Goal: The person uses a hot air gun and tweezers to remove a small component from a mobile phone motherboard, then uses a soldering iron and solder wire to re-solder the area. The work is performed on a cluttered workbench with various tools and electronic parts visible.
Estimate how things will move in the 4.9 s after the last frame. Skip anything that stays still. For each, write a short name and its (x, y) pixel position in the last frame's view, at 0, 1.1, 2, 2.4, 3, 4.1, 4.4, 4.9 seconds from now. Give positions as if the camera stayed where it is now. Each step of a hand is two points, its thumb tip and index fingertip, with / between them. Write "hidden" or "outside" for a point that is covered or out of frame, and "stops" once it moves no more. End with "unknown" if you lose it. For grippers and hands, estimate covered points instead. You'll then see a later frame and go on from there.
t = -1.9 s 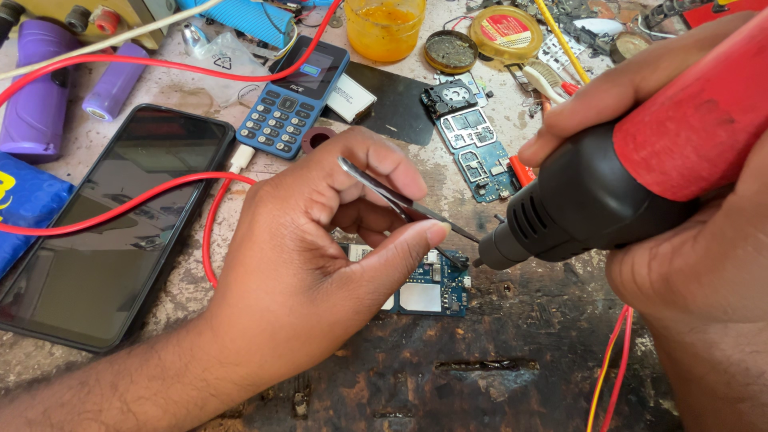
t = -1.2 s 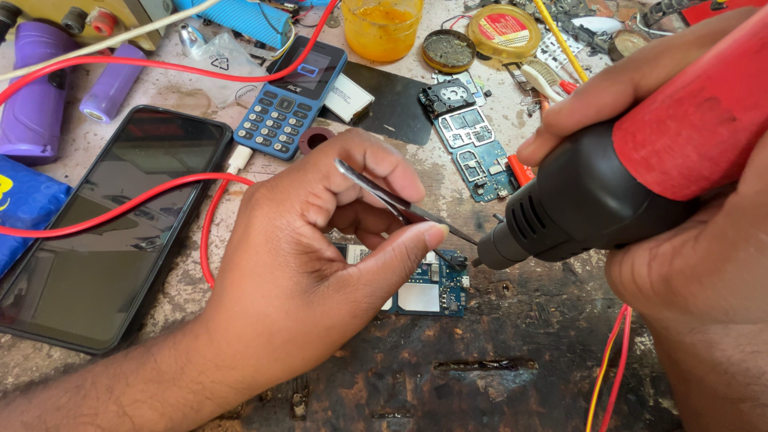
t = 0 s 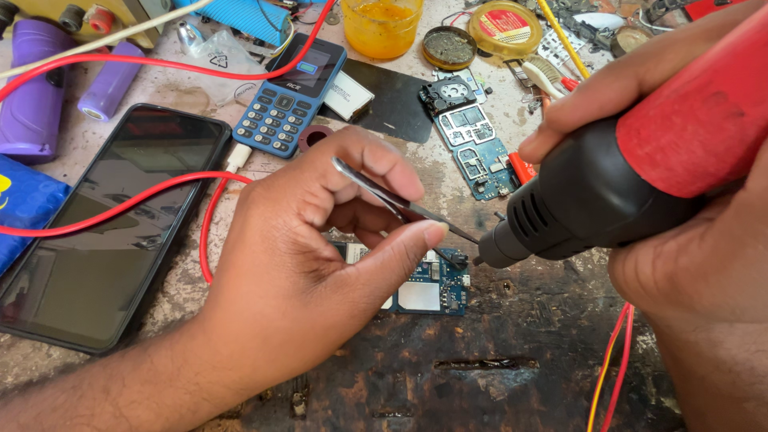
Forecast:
red and black hot air gun: (649, 158) hidden outside stops
metal tweezers: (406, 209) (483, 256) (428, 201) (428, 201) (428, 201) (428, 201) (428, 201) (643, 257)
blue phone motherboard with silver shield: (402, 281) (402, 281) (404, 305) (430, 280) (360, 204) (370, 199) (369, 301) (372, 283)
left hand: (433, 240)/(411, 202) (434, 262)/(477, 224) (389, 374)/(386, 287) (429, 336)/(420, 257) (298, 132)/(399, 187) (328, 208)/(373, 149) (362, 350)/(385, 239) (355, 334)/(384, 237)
right hand: (704, 110)/(598, 136) outside outside (605, 316)/(629, 292) (596, 294)/(601, 282) (578, 295)/(590, 282) (506, 272)/(514, 241) (670, 242)/(661, 258)

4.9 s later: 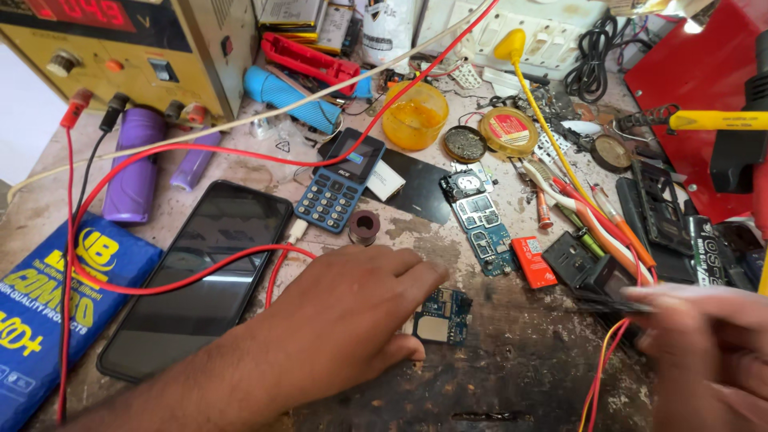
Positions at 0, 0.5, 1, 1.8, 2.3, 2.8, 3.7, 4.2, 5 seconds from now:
metal tweezers: (630, 307) (576, 327) (528, 344) (528, 344) (528, 344) (528, 344) (618, 293) (619, 342) (594, 365)
blue phone motherboard with silver shield: (422, 316) (429, 307) (434, 281) (422, 301) (420, 304) (424, 309) (428, 317) (426, 327) (424, 324)
orange and white toothbrush: (587, 218) (587, 218) (576, 193) (551, 282) (593, 284) (577, 296) (587, 245) stops
left hand: (414, 356)/(439, 282) (427, 345)/(443, 273) (434, 320)/(440, 242) (437, 339)/(448, 262) (439, 342)/(452, 268) (439, 345)/(453, 269) (435, 373)/(448, 286) (437, 378)/(448, 298) (433, 370)/(452, 297)
right hand: (650, 294)/(645, 305) (586, 285)/(594, 264) (585, 197)/(597, 190) (541, 291)/(539, 277) (586, 289)/(574, 271) (577, 290)/(568, 279) (614, 306)/(631, 268) (603, 341)/(616, 318) (556, 365)/(584, 354)

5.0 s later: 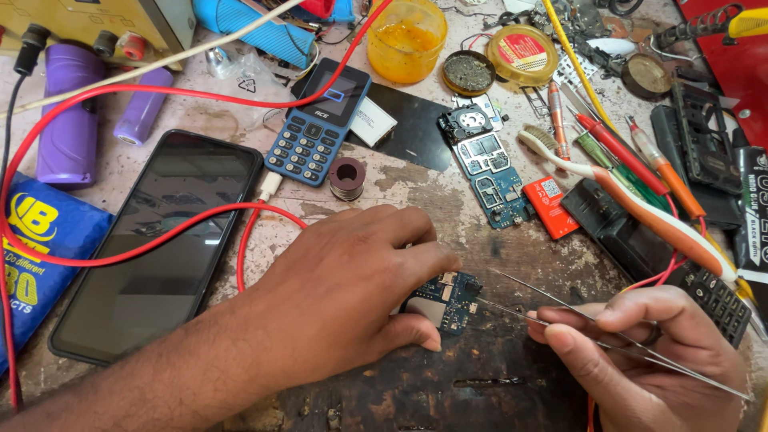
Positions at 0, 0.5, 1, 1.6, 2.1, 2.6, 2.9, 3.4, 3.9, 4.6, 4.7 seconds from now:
left hand: (431, 350)/(453, 268) (431, 355)/(458, 247) (436, 351)/(465, 195) (436, 352)/(467, 192) (437, 354)/(469, 191) (436, 352)/(470, 192) (432, 352)/(468, 195) (435, 353)/(470, 198) (436, 353)/(471, 201) (434, 354)/(469, 202) (432, 352)/(465, 204)

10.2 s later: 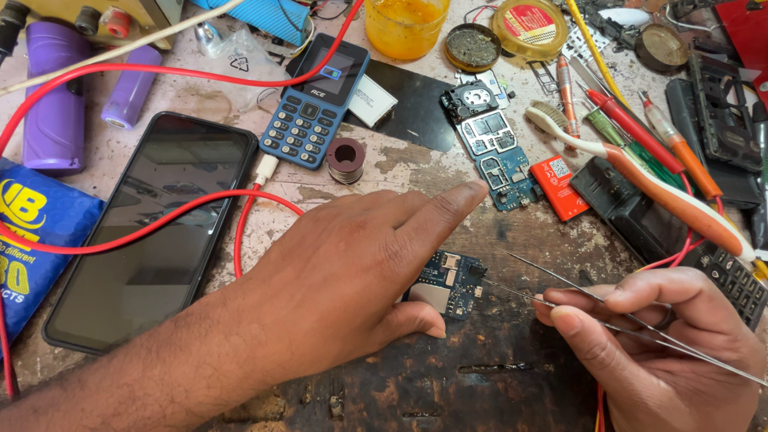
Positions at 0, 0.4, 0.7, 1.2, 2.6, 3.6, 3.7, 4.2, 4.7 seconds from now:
left hand: (438, 337)/(473, 179) (439, 336)/(474, 178) (437, 337)/(473, 180) (437, 336)/(474, 178) (439, 337)/(478, 178) (438, 339)/(475, 179) (438, 338)/(474, 179) (439, 337)/(471, 180) (431, 335)/(454, 237)
right hand: (572, 313)/(613, 302) (573, 314)/(613, 303) (574, 312)/(615, 300) (578, 311)/(616, 300) (573, 312)/(615, 301) (576, 313)/(616, 302) (578, 312)/(618, 301) (576, 309)/(615, 300) (588, 305)/(626, 292)

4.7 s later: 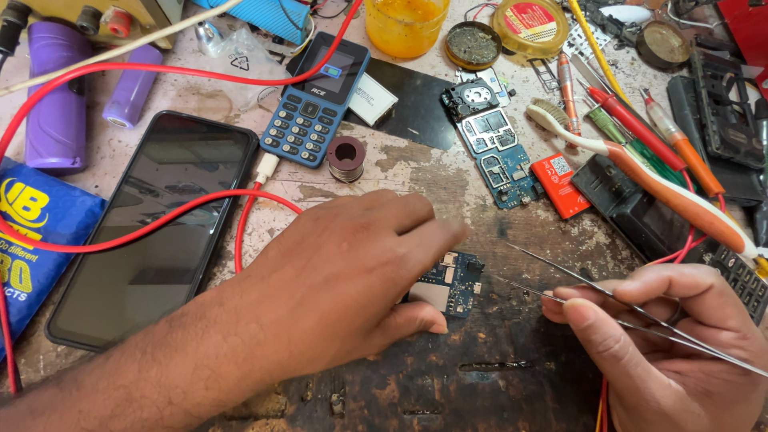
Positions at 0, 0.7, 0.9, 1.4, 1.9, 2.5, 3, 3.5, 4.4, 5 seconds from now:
metal tweezers: (637, 316) (649, 287) (618, 290) (566, 307) (557, 354) (560, 364) (561, 307) (561, 297) (578, 287) (558, 296)
blue phone motherboard with silver shield: (425, 283) (451, 316) (462, 312) (463, 289) (459, 279) (455, 286) (447, 284) (445, 263) (448, 257) (440, 269)
left hand: (431, 332)/(455, 234) (461, 297)/(447, 261) (468, 287)/(460, 239) (446, 276)/(418, 266) (437, 286)/(419, 256) (419, 288)/(417, 256) (427, 294)/(409, 271) (445, 309)/(417, 249) (447, 295)/(425, 225) (449, 303)/(429, 240)
right hand: (590, 303)/(627, 289) (604, 280)/(643, 273) (584, 280)/(620, 269) (582, 324)/(574, 290) (564, 348)/(557, 348) (572, 374)/(547, 349) (542, 317)/(551, 296) (543, 308)/(552, 288) (578, 299)/(587, 291) (525, 295)/(544, 286)

